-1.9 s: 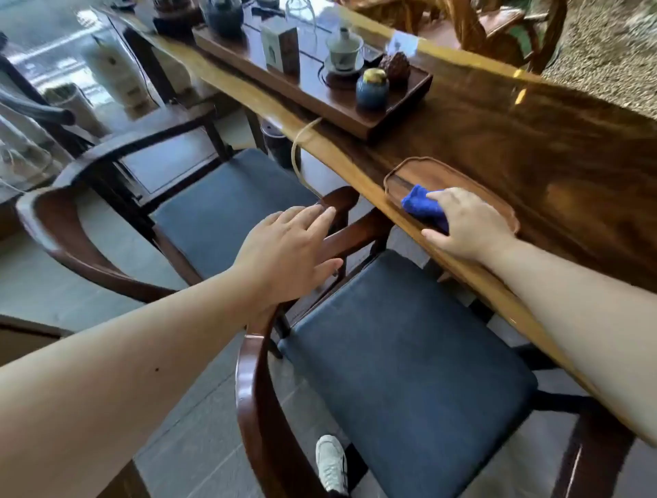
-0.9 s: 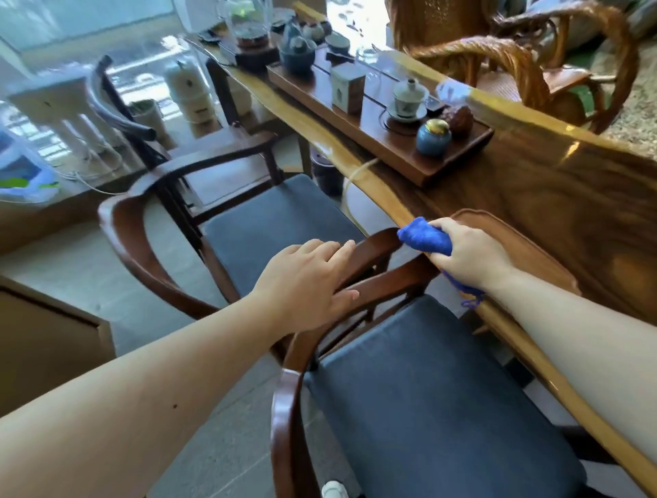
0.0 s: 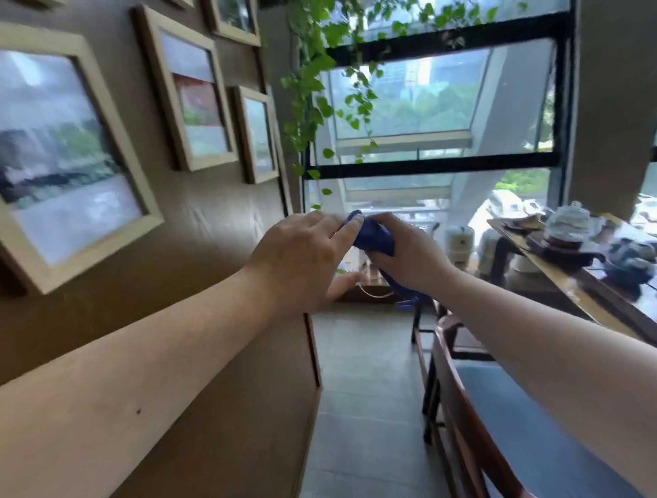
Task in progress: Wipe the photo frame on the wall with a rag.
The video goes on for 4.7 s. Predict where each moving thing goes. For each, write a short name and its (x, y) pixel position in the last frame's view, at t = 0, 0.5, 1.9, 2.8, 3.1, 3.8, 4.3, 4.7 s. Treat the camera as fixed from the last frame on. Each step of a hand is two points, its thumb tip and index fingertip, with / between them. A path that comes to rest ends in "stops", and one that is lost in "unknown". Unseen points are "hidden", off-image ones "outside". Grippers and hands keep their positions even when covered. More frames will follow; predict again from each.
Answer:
blue rag: (373, 236) (238, 112) (44, 95) (93, 182) (104, 205) (126, 160) outside outside
left hand: (363, 274)/(352, 216) (207, 165)/(186, 107) outside outside outside outside outside unknown
right hand: (367, 252)/(368, 222) (241, 134)/(239, 99) (59, 131)/(39, 65) (118, 211)/(79, 172) (131, 229)/(89, 196) (150, 183)/(115, 142) outside outside

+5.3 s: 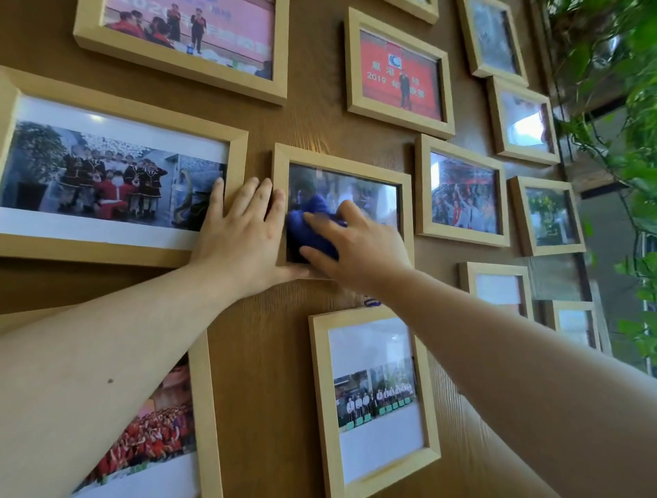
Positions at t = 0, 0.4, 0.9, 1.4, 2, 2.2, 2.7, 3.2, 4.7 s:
blue rag: (313, 228) (394, 240) (326, 242) (474, 256) (517, 280) (503, 286) (524, 296) (511, 317) (497, 235)
left hand: (320, 263)/(280, 181) (315, 266)/(280, 183) (317, 265)/(278, 182) (382, 270)/(353, 203) (490, 298)/(476, 234) (503, 309)/(484, 247) (482, 316)/(476, 258) (480, 314)/(476, 258) (462, 249)/(458, 205)
right hand: (309, 247)/(313, 212) (396, 257)/(399, 231) (335, 260)/(323, 234) (482, 271)/(474, 246) (524, 291)/(519, 270) (508, 298)/(503, 277) (526, 306)/(522, 287) (519, 329)/(510, 306) (502, 247)/(496, 223)

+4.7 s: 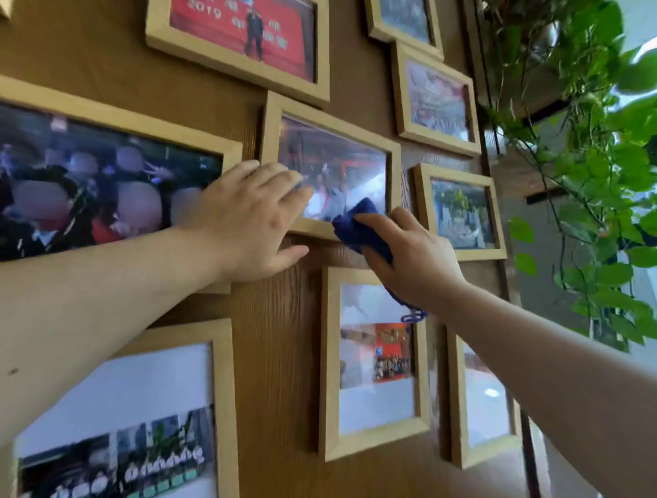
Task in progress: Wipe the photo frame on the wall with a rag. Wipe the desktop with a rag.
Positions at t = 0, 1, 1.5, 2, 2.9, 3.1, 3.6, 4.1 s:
blue rag: (360, 230) (330, 168) (375, 205) (324, 199) (361, 222) (376, 242) outside hidden
left hand: (303, 248)/(302, 186) (295, 223)/(273, 137) (296, 225)/(270, 141) (296, 225)/(272, 141) (296, 244)/(280, 157) (307, 285)/(301, 193) outside/(507, 277) unknown
right hand: (363, 247)/(362, 215) (333, 185)/(331, 154) (380, 217)/(375, 196) (333, 219)/(323, 193) (373, 237)/(362, 192) (387, 255)/(384, 216) outside unknown

